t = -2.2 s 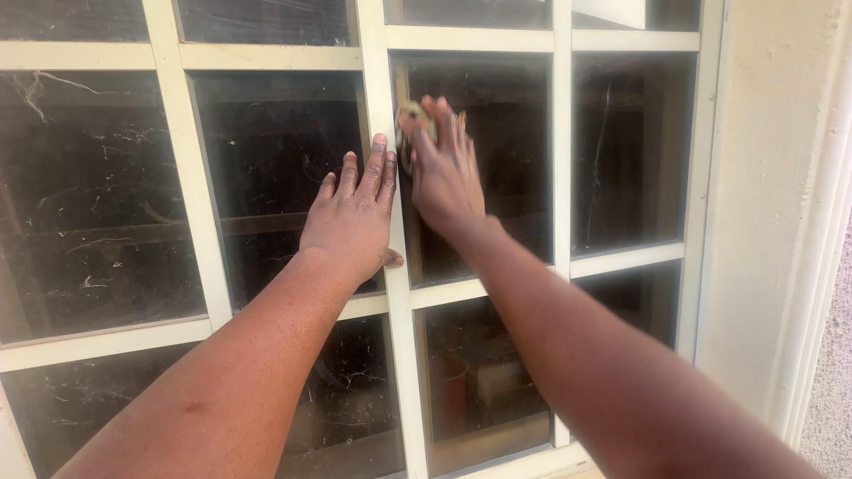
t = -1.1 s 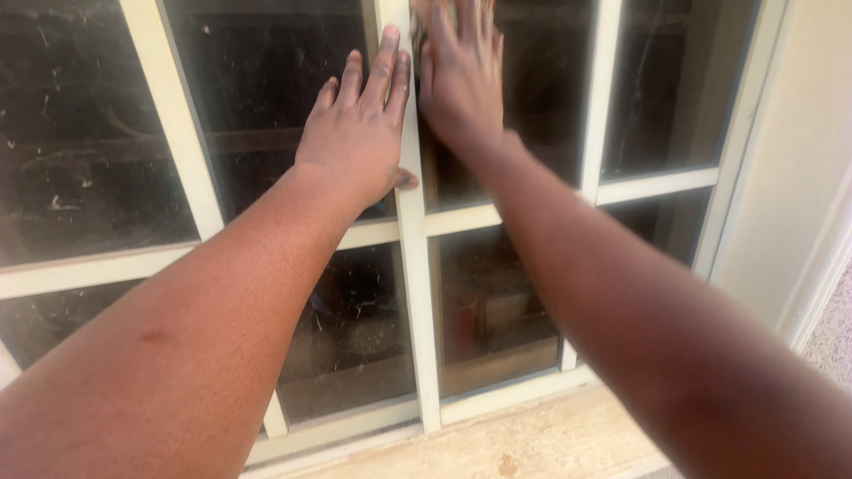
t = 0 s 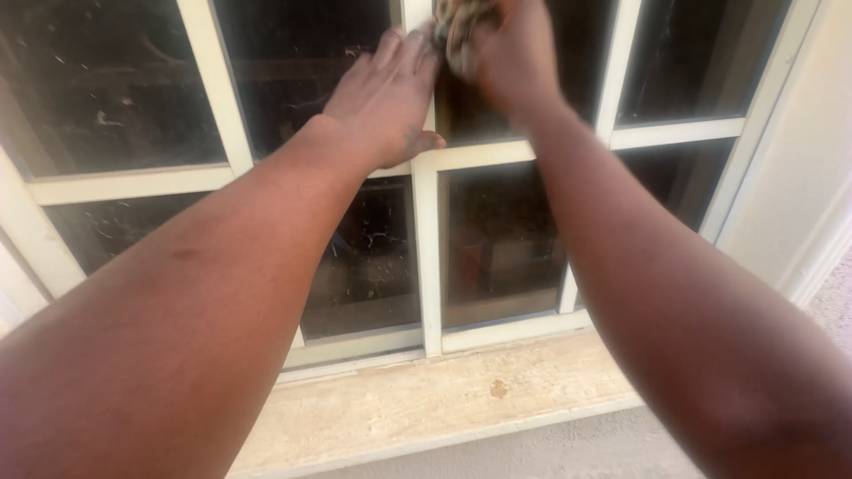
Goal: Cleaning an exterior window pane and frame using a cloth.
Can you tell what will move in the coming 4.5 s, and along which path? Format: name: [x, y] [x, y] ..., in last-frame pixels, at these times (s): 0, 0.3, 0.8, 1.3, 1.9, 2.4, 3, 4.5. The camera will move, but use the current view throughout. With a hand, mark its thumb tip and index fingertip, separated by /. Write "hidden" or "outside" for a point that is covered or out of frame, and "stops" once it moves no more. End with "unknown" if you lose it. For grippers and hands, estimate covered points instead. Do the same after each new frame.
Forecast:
crumpled green and orange cloth: [461, 29] [491, 29] [473, 89] outside [452, 46] [389, 227] [265, 438] [472, 253]
left hand: [432, 141]/[425, 48] [430, 150]/[427, 16] [427, 151]/[427, 19] [449, 115]/outside [430, 113]/outside [375, 269]/[373, 232] [273, 439]/[283, 420] [407, 280]/[392, 260]
right hand: [491, 28]/[477, 3] [497, 68]/[507, 25] [473, 101]/[492, 79] [465, 16]/outside [470, 100]/[447, 41] [376, 254]/[382, 216] outside [497, 229]/[490, 215]

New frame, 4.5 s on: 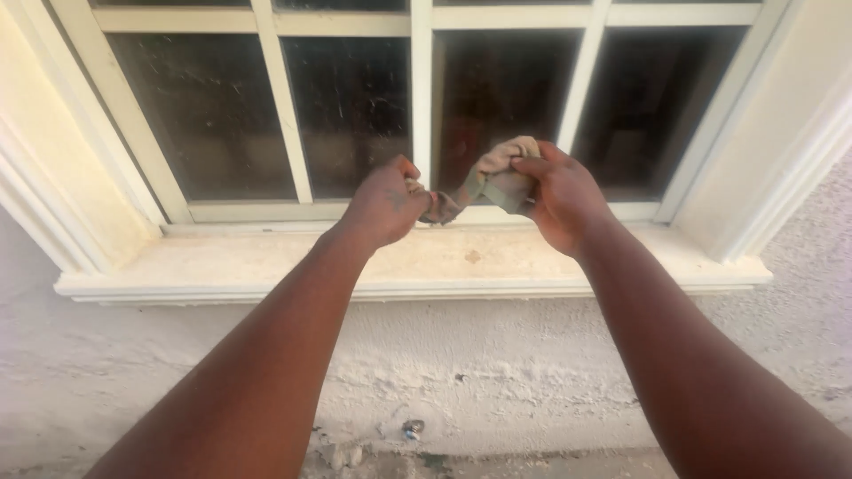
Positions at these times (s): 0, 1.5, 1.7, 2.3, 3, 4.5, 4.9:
crumpled green and orange cloth: [486, 184] hidden outside outside outside outside outside
left hand: [427, 202]/[414, 185] outside/[638, 6] outside [605, 11]/outside outside [597, 0]/outside outside

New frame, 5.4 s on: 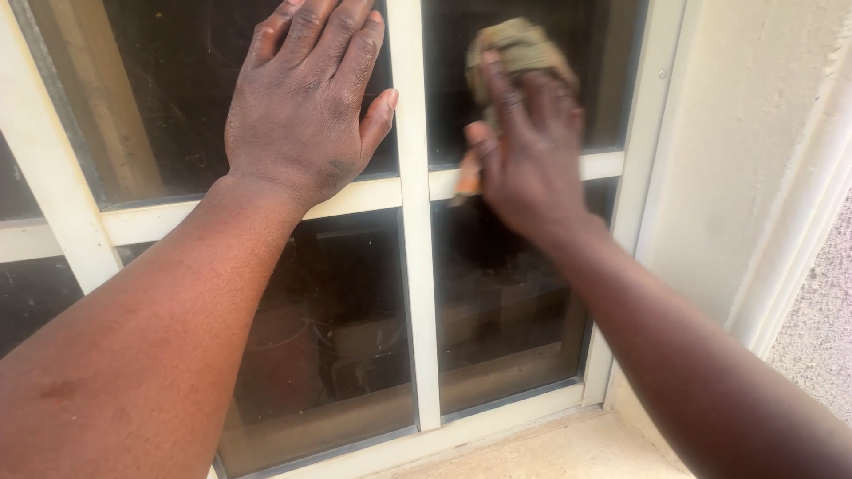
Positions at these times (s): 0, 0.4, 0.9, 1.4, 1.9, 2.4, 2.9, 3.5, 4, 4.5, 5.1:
crumpled green and orange cloth: [514, 60] [421, 160] [153, 246] outside [353, 260] [357, 355] [296, 383] [186, 384] outside outside [499, 62]
left hand: [394, 84]/[373, 10] [398, 79]/[387, 7] [6, 336]/outside outside [246, 128]/[265, 191] [380, 159]/[399, 220] [316, 365]/[321, 322] [195, 413]/[163, 366] outside [461, 451]/[436, 399] outside/[526, 29]
right hand: [487, 112]/[507, 47] [433, 52]/outside [104, 251]/[125, 265] outside [331, 185]/[333, 213] [370, 218]/[341, 244] [321, 242]/[309, 281] unknown

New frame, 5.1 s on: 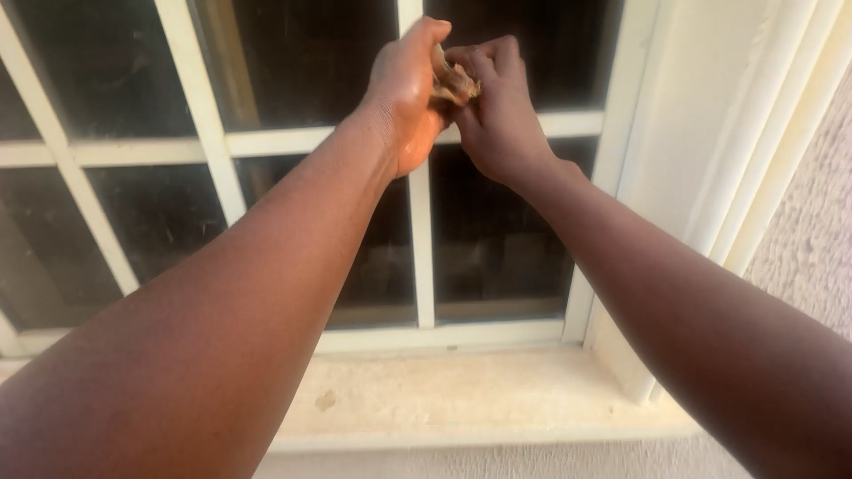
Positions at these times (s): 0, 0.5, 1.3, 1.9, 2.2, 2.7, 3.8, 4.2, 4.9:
crumpled green and orange cloth: [454, 80] [499, 0] outside outside outside outside outside outside outside
left hand: [444, 30]/[469, 60] [462, 25]/outside outside outside outside outside outside outside outside
right hand: [477, 112]/[449, 66] [479, 38]/outside outside outside outside outside outside outside outside

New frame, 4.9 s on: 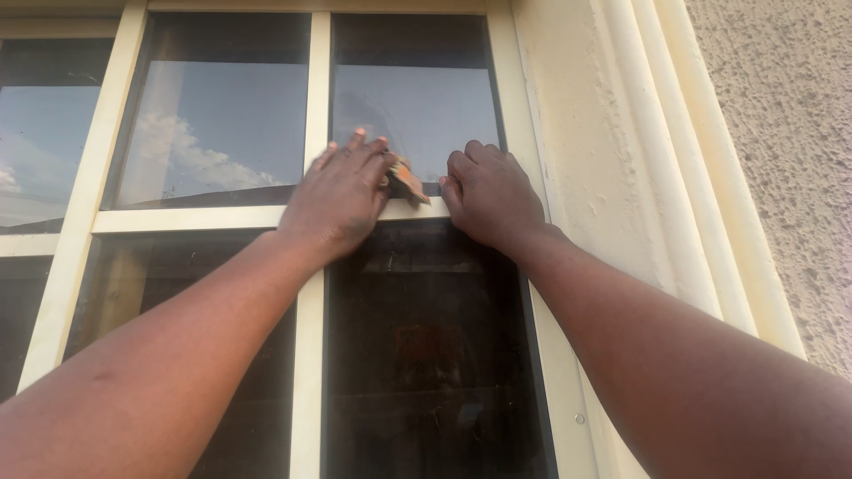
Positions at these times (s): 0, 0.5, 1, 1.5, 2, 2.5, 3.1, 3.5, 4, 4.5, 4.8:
crumpled green and orange cloth: [402, 177] [449, 122] [393, 130] [385, 66] [453, 94] [398, 98] [369, 107] [454, 118] [415, 66] [416, 105] [389, 87]
left hand: [375, 179]/[384, 156] [448, 141]/[449, 114] [376, 106]/[376, 112] [425, 112]/[380, 87] [455, 138]/[469, 97] [439, 166]/[423, 134] [389, 127]/[363, 96] [450, 150]/[437, 114] [463, 112]/[428, 81] [434, 162]/[408, 123] [431, 125]/[395, 92]
right hand: [449, 175]/[457, 182] [455, 174]/[466, 158] [466, 180]/[469, 174] [463, 172]/[464, 171] [465, 168]/[465, 163] [461, 194]/[460, 184] [462, 181]/[456, 176] [466, 178]/[468, 178] [469, 175]/[466, 174] [480, 192]/[478, 185] [479, 185]/[475, 186]

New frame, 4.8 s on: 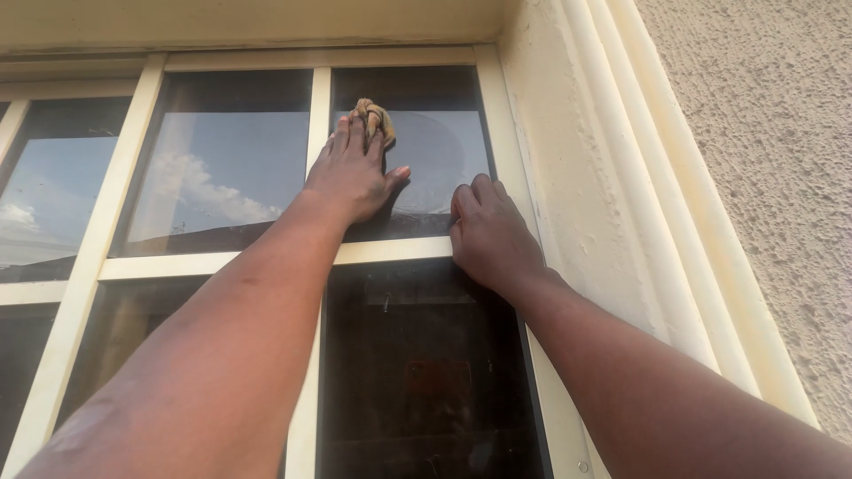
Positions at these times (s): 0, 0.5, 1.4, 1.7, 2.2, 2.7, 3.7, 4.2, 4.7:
crumpled green and orange cloth: [374, 124] [439, 140] [475, 135] [366, 86] [477, 113] [369, 89] [389, 77] [463, 113] [369, 93]
left hand: [414, 158]/[381, 128] [445, 186]/[432, 150] [469, 176]/[471, 135] [384, 119]/[366, 89] [480, 171]/[479, 132] [396, 138]/[370, 113] [427, 112]/[394, 92] [481, 156]/[461, 122] [414, 130]/[377, 106]
right hand: [460, 215]/[457, 216] [465, 205]/[463, 206] [476, 212]/[472, 205] [477, 212]/[472, 205] [470, 218]/[474, 199] [474, 210]/[469, 202] [472, 209]/[461, 205] [468, 214]/[463, 207] [470, 216]/[462, 210]

